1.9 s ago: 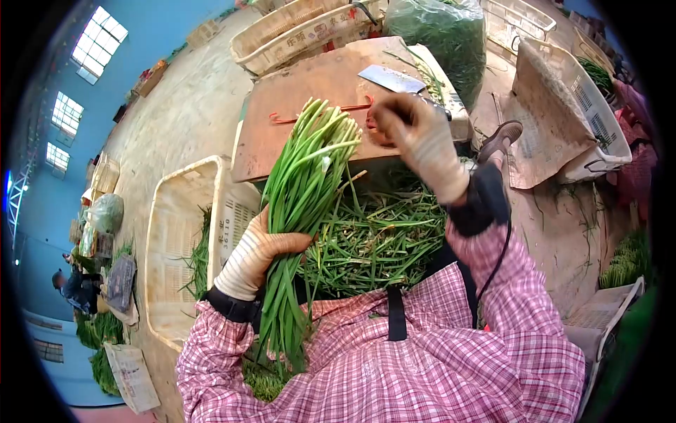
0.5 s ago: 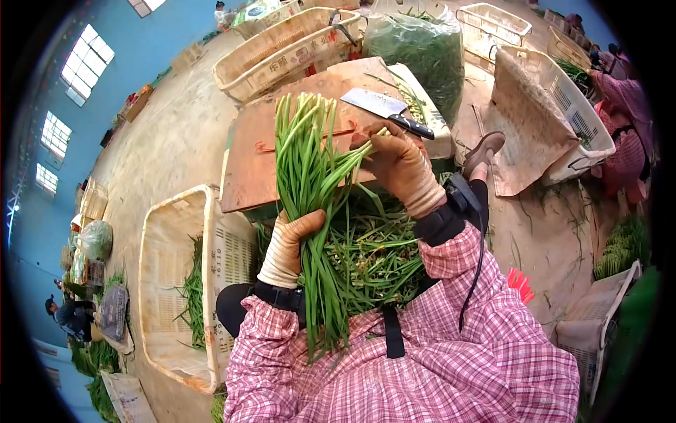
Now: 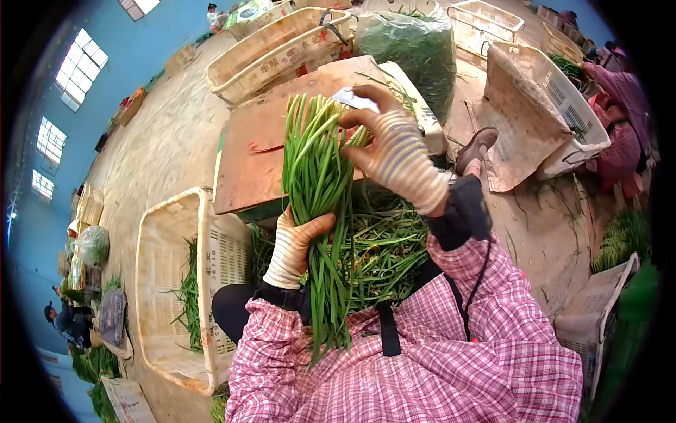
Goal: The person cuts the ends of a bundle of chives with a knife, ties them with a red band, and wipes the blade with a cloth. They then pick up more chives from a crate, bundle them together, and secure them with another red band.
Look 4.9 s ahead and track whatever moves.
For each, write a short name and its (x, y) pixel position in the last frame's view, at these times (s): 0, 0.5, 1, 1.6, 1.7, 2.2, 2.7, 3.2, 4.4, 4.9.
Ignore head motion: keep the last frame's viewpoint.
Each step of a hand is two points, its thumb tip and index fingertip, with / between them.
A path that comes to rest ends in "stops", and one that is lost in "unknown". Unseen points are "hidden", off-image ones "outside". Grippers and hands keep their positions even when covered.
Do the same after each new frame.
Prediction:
neat bundle of cleaned chives: (319, 201) (313, 209) (311, 210) (319, 212) (318, 214) (316, 217) (325, 221) (322, 219) hidden (228, 270)
left hand: (332, 219)/(324, 198) (323, 222)/(315, 205) (322, 227)/(314, 207) (332, 234)/(326, 214) (334, 233)/(327, 213) (329, 234)/(318, 213) (340, 240)/(327, 218) (341, 250)/(327, 218) unknown
right hand: (355, 142)/(351, 118) (387, 153)/(378, 153) (374, 156)/(365, 157) (356, 148)/(354, 137) (347, 173)/(345, 154) (409, 150)/(408, 138) (373, 141)/(363, 146) (353, 187)/(339, 133) unknown

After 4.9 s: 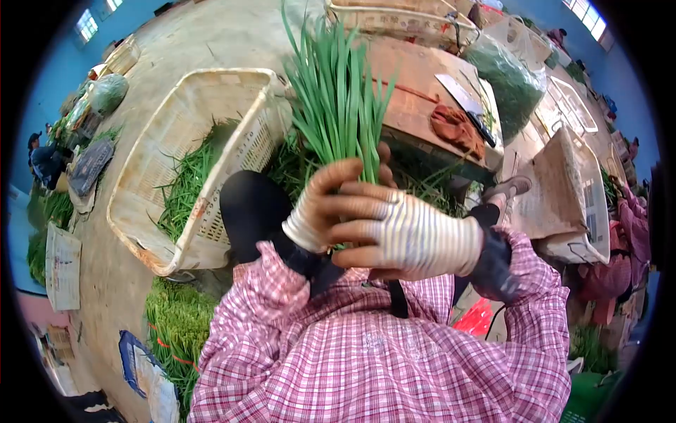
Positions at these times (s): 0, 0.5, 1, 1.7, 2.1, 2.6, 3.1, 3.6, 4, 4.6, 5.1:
neat bundle of cleaned chives: (341, 127) (406, 34) (355, 44) (313, 73) (388, 41) (386, 63) stops
red band: (407, 90) (407, 90) (407, 90) (407, 90) (407, 90) (407, 90) (410, 102) (406, 93) (375, 80) (325, 64) (325, 64)
white plastic crate: (190, 169) (190, 169) (190, 169) (190, 169) (190, 169) (190, 169) (190, 169) (190, 169) (190, 169) (190, 169) (206, 175)
left hand: (347, 161)/(380, 149) (411, 96)/(404, 62) (393, 79)/(386, 64) (366, 85)/(370, 81) (400, 36)/(383, 46) (361, 81)/(362, 75) (358, 81)/(357, 77) (357, 63)/(362, 63) (382, 77)/(368, 68) (185, 104)/(185, 105) (201, 216)/(192, 218)
right hand: (364, 281)/(341, 249) (405, 64)/(400, 39) (388, 61)/(388, 57) (374, 138)/(389, 112) (380, 75)/(377, 77) (381, 75)/(368, 85) (420, 107)/(426, 105) (424, 96)/(426, 95) (407, 82)/(416, 84) (287, 82)/(284, 77) (229, 116)/(229, 113)

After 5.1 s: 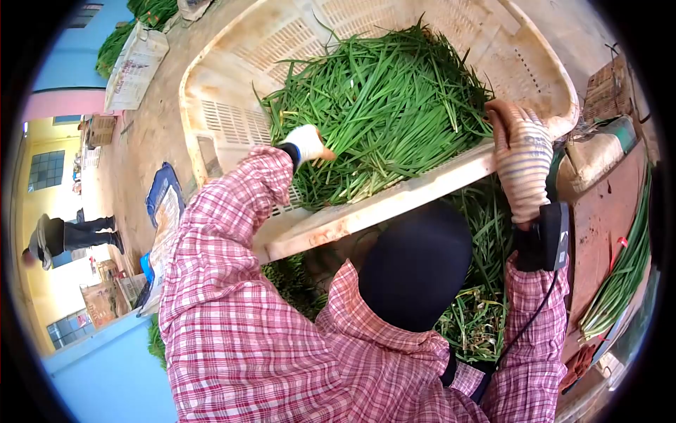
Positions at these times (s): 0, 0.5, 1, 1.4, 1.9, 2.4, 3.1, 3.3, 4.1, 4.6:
white plastic crate: (375, 116) (371, 121) (378, 122) (385, 115) (397, 96) (404, 94) (373, 102) (373, 108) (381, 111) (388, 107)
loose bunch of chives: (352, 127) (345, 122) (342, 107) (320, 48) (433, 56) (459, 84) (327, 68) (377, 72) (310, 21) (342, 65)
left hand: (330, 156)/(316, 140) (328, 156)/(318, 146) (335, 141)/(332, 144) (328, 81)/(323, 91) (436, 90)/(429, 99) (458, 109)/(447, 113) (291, 104)/(290, 99) (339, 117)/(334, 114) (303, 58)/(295, 52) (321, 103)/(313, 103)

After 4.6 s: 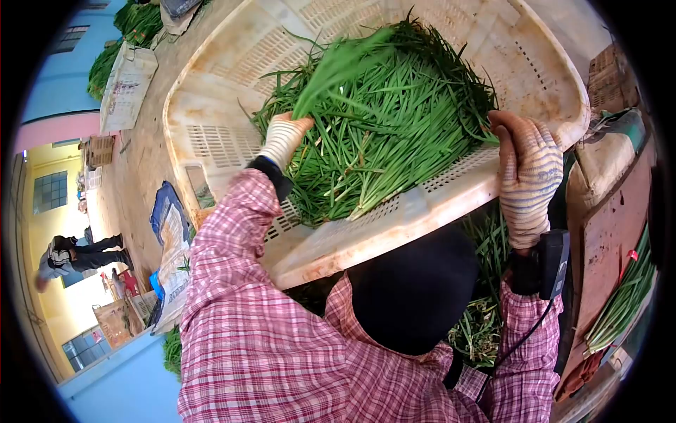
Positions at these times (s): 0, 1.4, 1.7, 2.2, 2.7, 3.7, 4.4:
white plastic crate: (375, 127) (370, 120) (369, 112) (371, 144) (372, 138) (378, 128) (344, 105)
loose bunch of chives: (327, 74) (341, 51) (331, 73) (318, 59) (392, 134) (411, 149) (329, 108)
left hand: (309, 118)/(302, 117) (286, 79)/(287, 66) (283, 112)/(281, 96) (310, 104)/(309, 95) (365, 177)/(347, 164) (365, 195)/(375, 187) (338, 197)/(332, 154)
right hand: (500, 127)/(496, 116) (501, 131)/(497, 118) (505, 133)/(498, 117) (502, 128)/(495, 116) (499, 128)/(494, 118) (498, 132)/(498, 122) (328, 162)/(353, 153)

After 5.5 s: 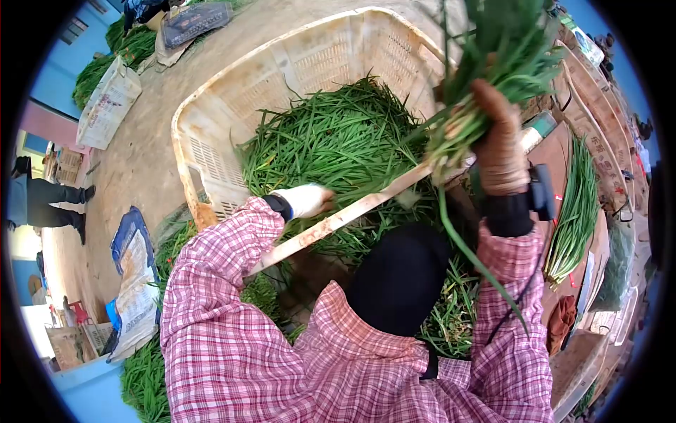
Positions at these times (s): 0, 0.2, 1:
loose bunch of chives: (493, 69) (553, 69) (614, 172)
left hand: (328, 211)/(331, 197) (314, 205)/(320, 171) (597, 220)/(599, 199)
right hand: (481, 81)/(462, 77) (534, 84)/(518, 76) (564, 209)/(571, 184)

